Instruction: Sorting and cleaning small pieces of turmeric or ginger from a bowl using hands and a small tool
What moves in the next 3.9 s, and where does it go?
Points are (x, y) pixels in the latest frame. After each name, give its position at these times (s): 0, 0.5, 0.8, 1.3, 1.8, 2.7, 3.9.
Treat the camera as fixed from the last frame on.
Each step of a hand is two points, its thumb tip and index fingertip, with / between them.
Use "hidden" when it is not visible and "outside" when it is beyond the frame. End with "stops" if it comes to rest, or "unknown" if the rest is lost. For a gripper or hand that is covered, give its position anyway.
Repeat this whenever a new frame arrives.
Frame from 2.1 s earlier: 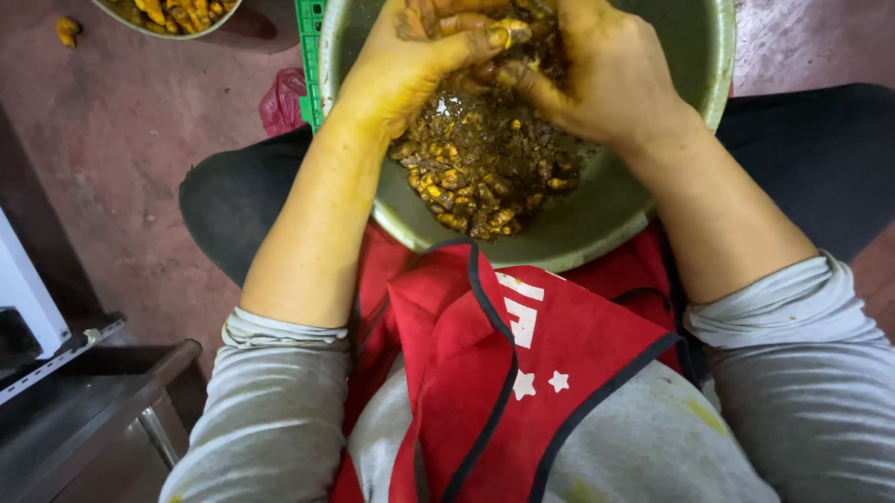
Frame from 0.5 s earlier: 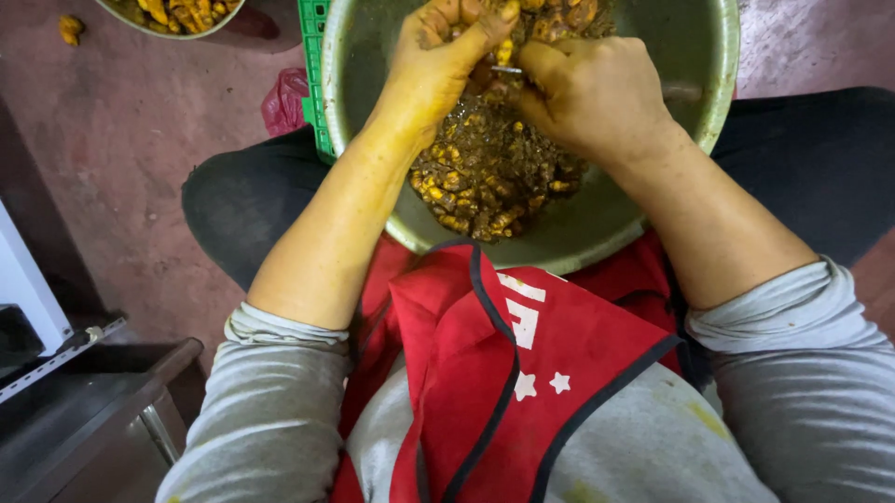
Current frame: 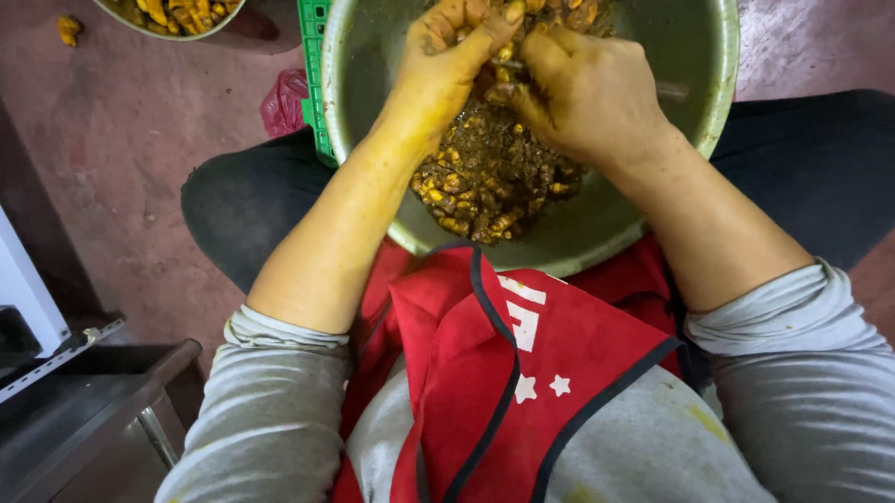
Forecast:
small metal knife: (512, 66) (530, 54) (525, 58) (522, 66) (524, 64) (524, 49) (537, 31)
left hand: (513, 13)/(502, 29) (498, 3)/(520, 2) (506, 14)/(519, 23) (514, 12)/(501, 50) (513, 12)/(520, 21) (511, 11)/(493, 35) (513, 28)/(510, 28)
right hand: (504, 92)/(538, 60) (510, 77)/(542, 53) (516, 76)/(548, 58) (514, 85)/(552, 67) (503, 83)/(527, 48) (512, 78)/(549, 49) (511, 84)/(553, 44)

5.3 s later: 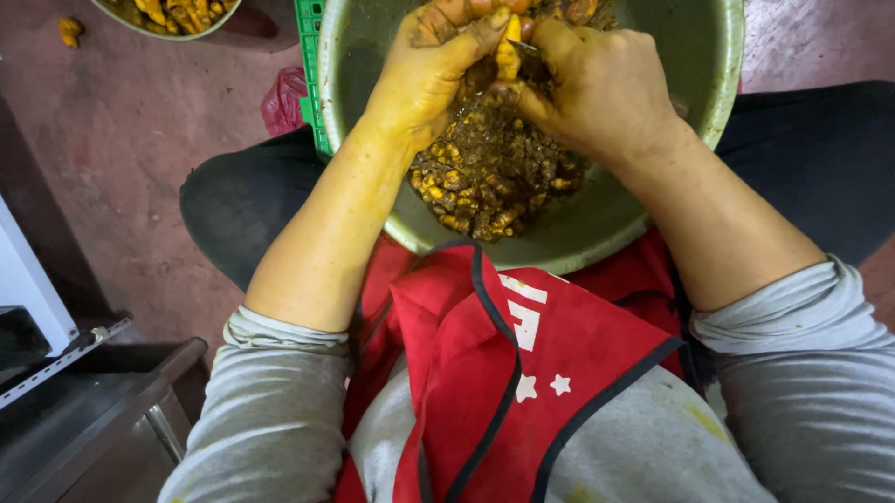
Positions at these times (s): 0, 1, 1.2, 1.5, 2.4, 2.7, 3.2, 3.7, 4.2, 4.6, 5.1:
small metal knife: (523, 46) (527, 31) (515, 57) (518, 54) (530, 53) (527, 38) (524, 19) (518, 52) (518, 30) (516, 36) (510, 60)
left hand: (507, 21)/(522, 7) (514, 21)/(512, 23) (504, 13)/(504, 18) (508, 14)/(505, 20) (509, 23)/(514, 23) (511, 20)/(512, 29) (499, 7)/(504, 20) (502, 14)/(512, 12) (509, 19)/(509, 33) (511, 17)/(507, 32) (513, 16)/(500, 34)
right hand: (503, 87)/(543, 46) (502, 92)/(552, 44) (512, 86)/(550, 61) (507, 86)/(543, 59) (515, 84)/(549, 58) (515, 85)/(543, 50) (540, 46)/(530, 11) (503, 86)/(543, 56) (497, 93)/(536, 50) (501, 97)/(535, 47) (500, 98)/(531, 56)

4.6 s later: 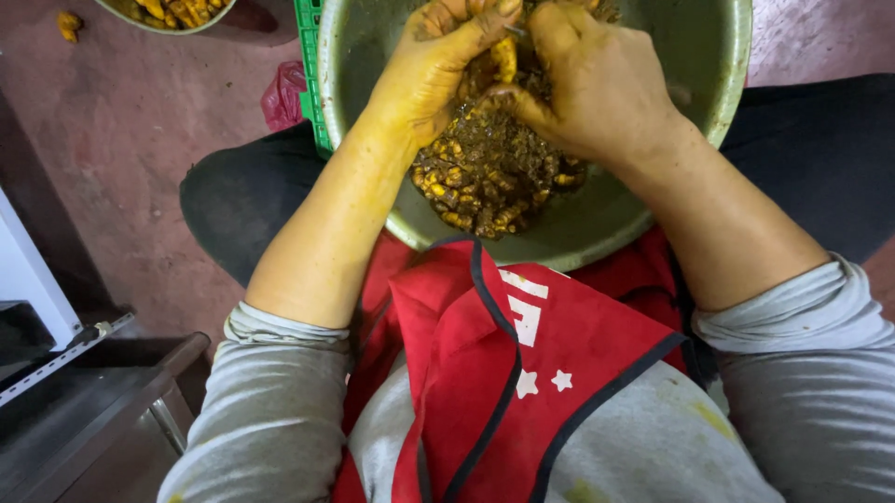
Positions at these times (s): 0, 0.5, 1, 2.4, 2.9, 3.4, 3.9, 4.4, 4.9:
small metal knife: (517, 31) (510, 55) (523, 49) (508, 65) (500, 87) (508, 70) (514, 54) (511, 47) (494, 59)
right hand: (502, 93)/(536, 42) (501, 94)/(532, 51) (506, 81)/(544, 46) (504, 88)/(536, 64) (494, 112)/(531, 98) (527, 39)/(534, 36) (565, 96)/(547, 78) (530, 103)/(561, 26) (542, 108)/(539, 66)

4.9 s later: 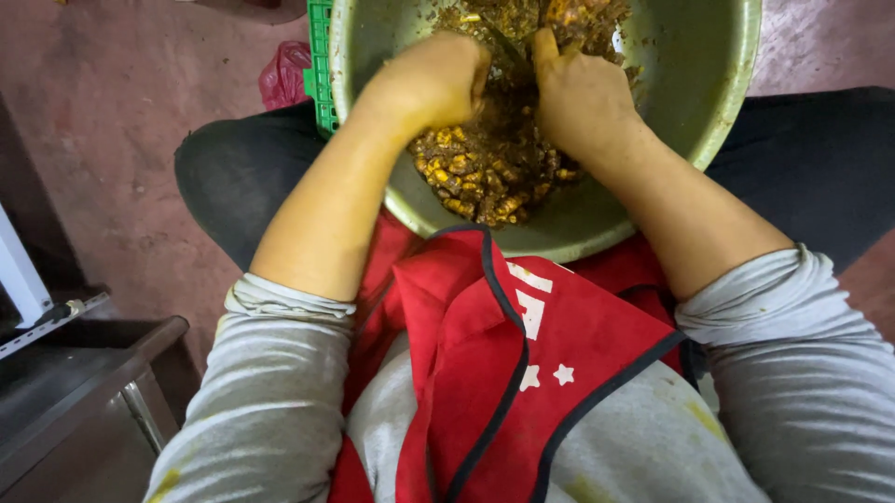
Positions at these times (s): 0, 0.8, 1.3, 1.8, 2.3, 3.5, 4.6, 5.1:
small metal knife: (506, 46) outside outside (535, 3) (541, 8) (551, 17) (547, 23) (557, 5)
short turmeric piece: hidden (536, 6) (526, 4) (531, 23) (532, 25) (530, 37) (536, 18) (540, 23)
left hand: (474, 115)/(471, 104) (520, 31)/(515, 1) (504, 3)/outside (523, 18)/outside (524, 20)/outside (532, 25)/outside (532, 3)/outside (529, 8)/outside
right hand: (550, 99)/(550, 56) (565, 8)/(550, 11) (550, 27)/outside (531, 46)/(572, 33) (532, 49)/(575, 31) (509, 67)/(558, 8) (520, 56)/(567, 28) (522, 55)/(563, 12)

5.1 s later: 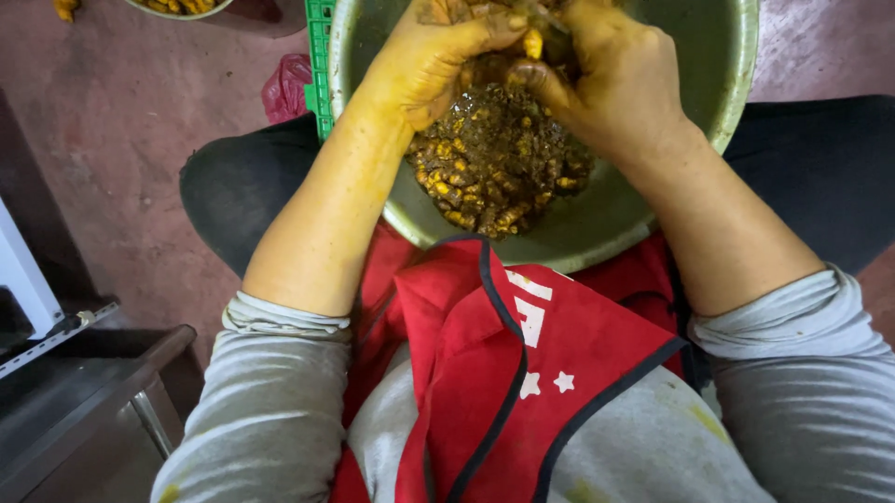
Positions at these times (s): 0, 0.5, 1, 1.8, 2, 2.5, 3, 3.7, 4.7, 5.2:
small metal knife: (550, 21) (560, 12) (551, 24) (548, 18) (530, 38) (543, 43) (518, 19) (514, 23) (530, 17) (535, 17)
short turmeric piece: (533, 41) (531, 43) (529, 41) (528, 43) (527, 30) (523, 35) (525, 25) (528, 10) (509, 11) (519, 22)
left hand: (521, 27)/(530, 13) (524, 32)/(532, 9) (521, 23)/(531, 14) (521, 22)/(536, 11) (518, 19)/(531, 9) (516, 14)/(526, 11) (506, 4)/(503, 1) (512, 25)/(511, 12) (509, 16)/(503, 2) (513, 17)/(500, 7)
right hand: (517, 70)/(556, 28) (513, 72)/(557, 3) (514, 69)/(550, 16) (517, 71)/(555, 32) (523, 65)/(545, 35) (531, 59)/(555, 49) (532, 46)/(537, 28) (524, 53)/(532, 26) (535, 39)/(541, 44) (539, 37)/(540, 54)

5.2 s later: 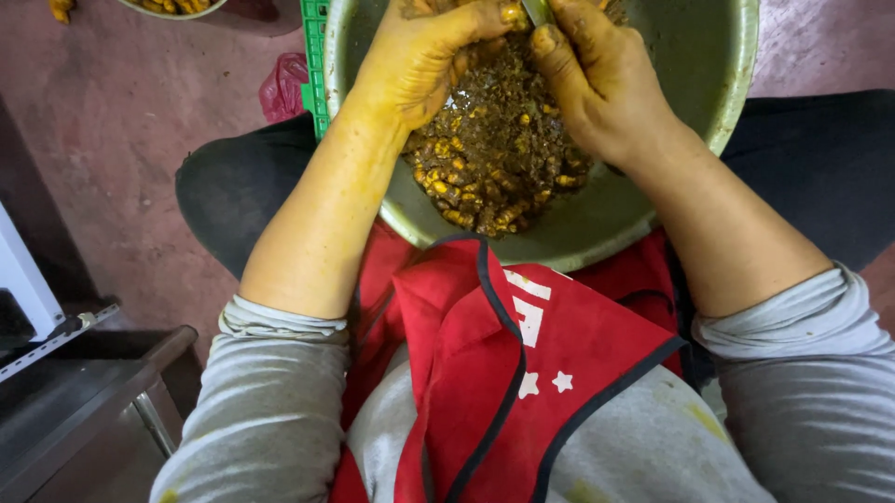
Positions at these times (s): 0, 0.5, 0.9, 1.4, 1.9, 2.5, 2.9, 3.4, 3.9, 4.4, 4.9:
small metal knife: (536, 11) (534, 14) (545, 7) (607, 154) (612, 152) (536, 15) (556, 13) (557, 20) stops
left hand: (512, 12)/(499, 2) (511, 13)/outside (523, 29)/(520, 2) outside (457, 14)/outside (416, 64)/(428, 57) (522, 38)/(528, 14) (529, 32)/(532, 12) (530, 27)/(536, 10) (531, 24)/(542, 9) (533, 22)/(549, 11)
right hand: (539, 32)/(540, 49) (537, 38)/(526, 25) (544, 27)/(536, 44) outside/(583, 46) outside/(575, 57) (540, 40)/(530, 18) (568, 17)/(564, 22) (542, 42)/(570, 12) (538, 42)/(580, 18) (549, 32)/(578, 19) (542, 40)/(579, 20)

